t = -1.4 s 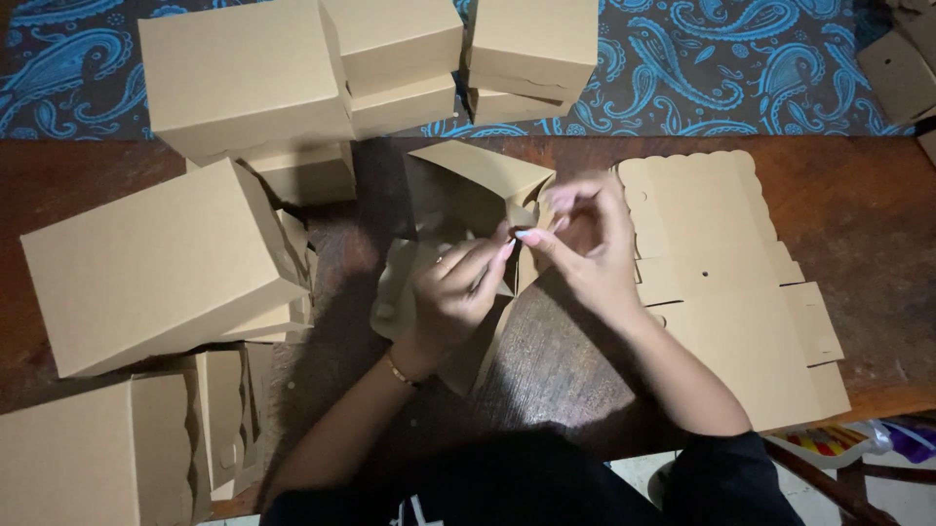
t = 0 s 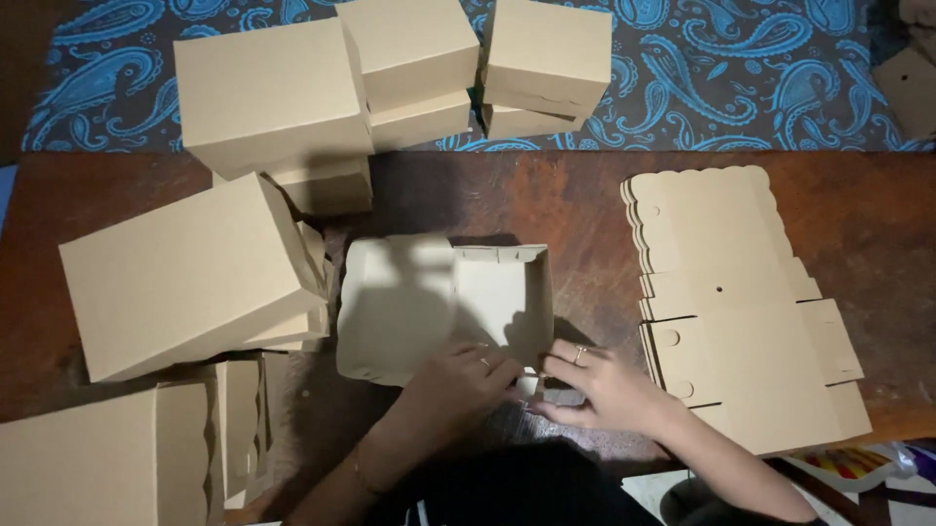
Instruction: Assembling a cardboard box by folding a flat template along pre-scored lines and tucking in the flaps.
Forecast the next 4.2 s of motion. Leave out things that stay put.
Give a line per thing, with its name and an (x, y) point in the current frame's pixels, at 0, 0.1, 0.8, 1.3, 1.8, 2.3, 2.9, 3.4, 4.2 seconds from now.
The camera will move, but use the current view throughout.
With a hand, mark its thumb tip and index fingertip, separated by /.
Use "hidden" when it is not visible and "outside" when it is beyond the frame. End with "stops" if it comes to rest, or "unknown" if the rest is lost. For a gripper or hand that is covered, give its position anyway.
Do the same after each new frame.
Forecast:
left hand: (530, 392)/(503, 384) (518, 384)/(500, 387) (499, 382)/(502, 377) (494, 384)/(502, 380) (501, 387)/(497, 388) (495, 383)/(494, 392) (497, 380)/(493, 393) (499, 380)/(497, 390) (490, 380)/(494, 389)

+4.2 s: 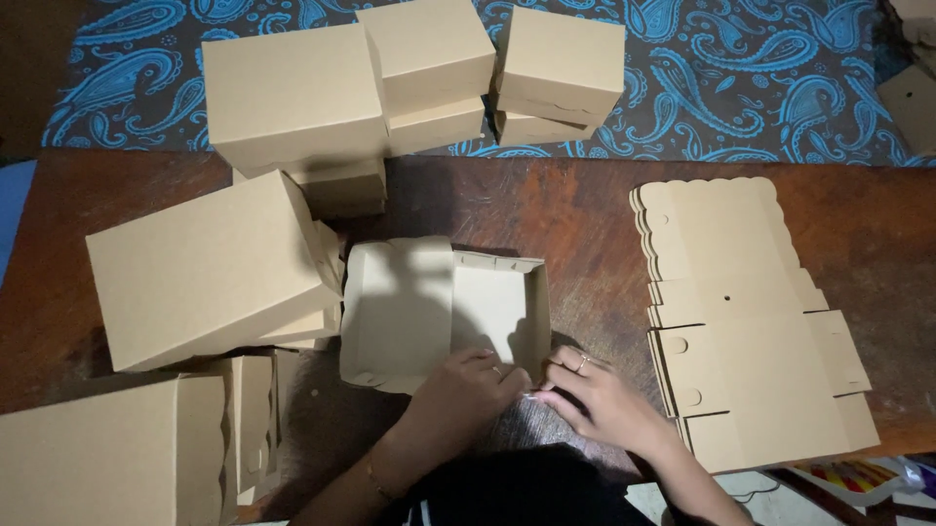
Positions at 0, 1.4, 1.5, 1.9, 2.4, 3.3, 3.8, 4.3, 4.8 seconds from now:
small brown cardboard box with hinged lid: (445, 317) (524, 269) (524, 268) (518, 293) (543, 353) (532, 377) (520, 368) (526, 366) (518, 361)
left hand: (502, 382)/(505, 391) (478, 312)/(425, 260) (467, 300)/(418, 264) (472, 294)/(444, 263) (467, 339)/(463, 318) (420, 366)/(429, 316) (506, 394)/(501, 337) (509, 405)/(481, 339) (512, 415)/(457, 331)
right hand: (540, 397)/(547, 390) (531, 363)/(543, 367) (517, 379)/(525, 373) (605, 308)/(629, 299) (608, 332)/(618, 352) (636, 370)/(608, 330) (547, 420)/(536, 353) (560, 427)/(556, 348) (560, 403)/(576, 323)

